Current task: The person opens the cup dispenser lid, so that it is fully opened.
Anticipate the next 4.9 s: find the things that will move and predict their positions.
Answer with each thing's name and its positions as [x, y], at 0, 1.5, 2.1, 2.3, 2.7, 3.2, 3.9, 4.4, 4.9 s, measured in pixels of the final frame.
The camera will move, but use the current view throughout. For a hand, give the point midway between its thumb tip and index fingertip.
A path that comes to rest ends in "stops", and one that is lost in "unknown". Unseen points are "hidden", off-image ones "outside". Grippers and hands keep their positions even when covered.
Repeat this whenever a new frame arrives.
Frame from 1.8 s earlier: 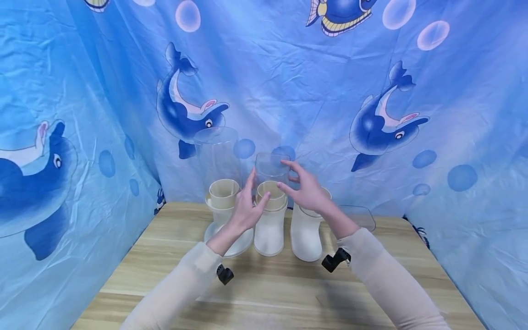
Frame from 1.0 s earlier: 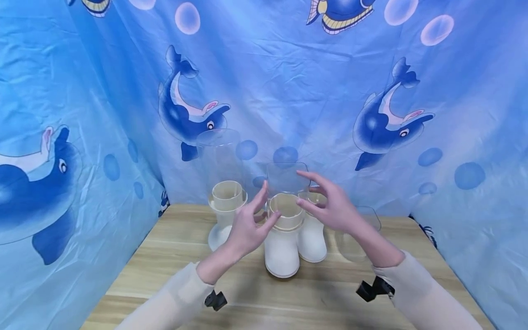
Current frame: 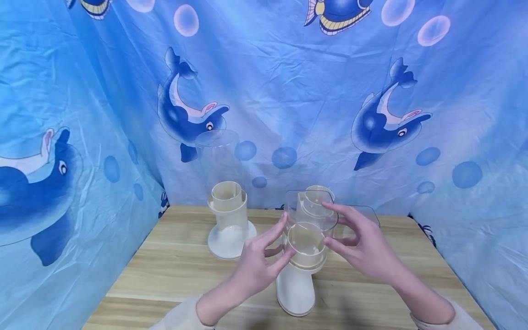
left hand: [286, 234] [279, 214] [281, 218] stops
right hand: [319, 224] [321, 221] [324, 221] [323, 220] [325, 218] [326, 220] [331, 217] [326, 215] [332, 215]

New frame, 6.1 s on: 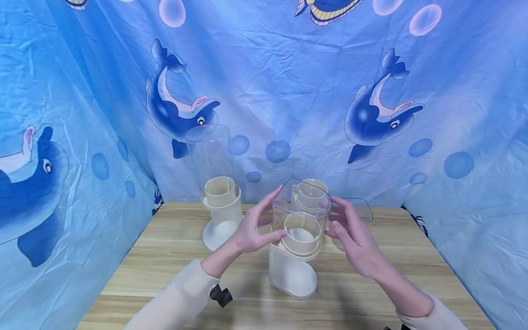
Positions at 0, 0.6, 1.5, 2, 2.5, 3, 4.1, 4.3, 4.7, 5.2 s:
left hand: [279, 209] [277, 214] [276, 218] [276, 220] [281, 237] stops
right hand: [327, 210] [320, 208] [315, 209] [317, 207] [287, 181] [270, 203] stops

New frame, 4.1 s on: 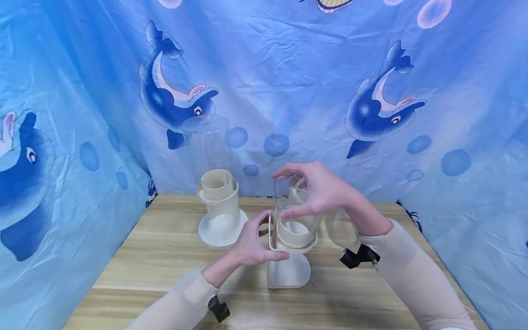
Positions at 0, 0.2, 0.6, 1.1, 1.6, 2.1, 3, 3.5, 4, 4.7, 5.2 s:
clear D-shaped dispenser lid: [298, 210] [297, 210] [299, 210] [298, 209] [301, 208] [303, 212] [303, 212] [303, 211] [296, 211] [296, 211] [315, 190]
right hand: [271, 197] [272, 201] [273, 205] [272, 201] [275, 203] [289, 205] [289, 202] [301, 212] [295, 212] [274, 196] [304, 175]

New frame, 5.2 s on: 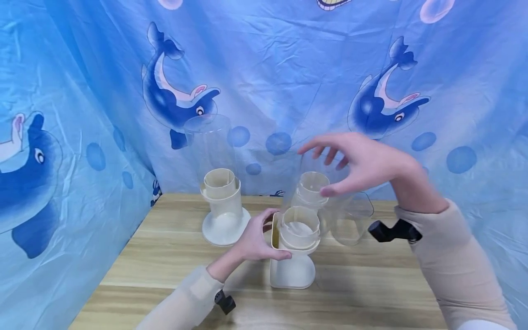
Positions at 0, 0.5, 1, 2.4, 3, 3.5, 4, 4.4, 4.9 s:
clear D-shaped dispenser lid: [315, 188] [348, 172] [381, 175] [397, 198] [390, 204] [387, 209] [386, 212] [383, 216] [384, 217]
right hand: [304, 174] [345, 149] [382, 145] [407, 168] [398, 180] [392, 187] [388, 192] [385, 196] [383, 198]

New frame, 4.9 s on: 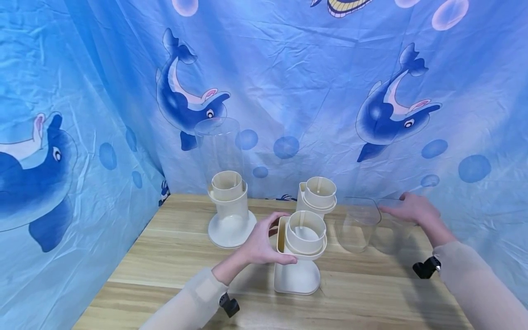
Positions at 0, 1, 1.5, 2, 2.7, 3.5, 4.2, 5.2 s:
cream cup dispenser base: [301, 254] [298, 259] [298, 258] [293, 256] stops
left hand: [290, 239] [298, 232] [300, 230] [296, 228] stops

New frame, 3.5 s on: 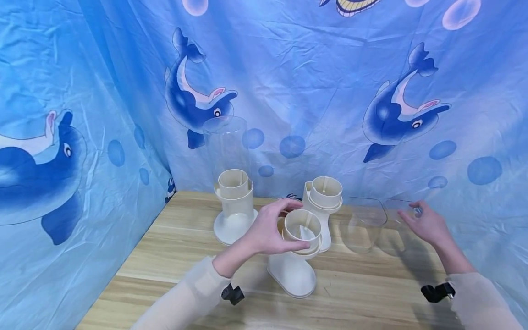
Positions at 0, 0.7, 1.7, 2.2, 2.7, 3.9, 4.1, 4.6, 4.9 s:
cream cup dispenser base: [297, 254] [296, 254] [295, 254] [291, 249] [290, 246] [283, 211] stops
left hand: [302, 227] [300, 229] [300, 227] [291, 221] [289, 219] [284, 183] [285, 180] [284, 179] [269, 164]
right hand: [406, 210] [406, 209] [406, 210] [405, 207] [405, 209] [404, 209] [404, 208] [403, 208] [406, 198]

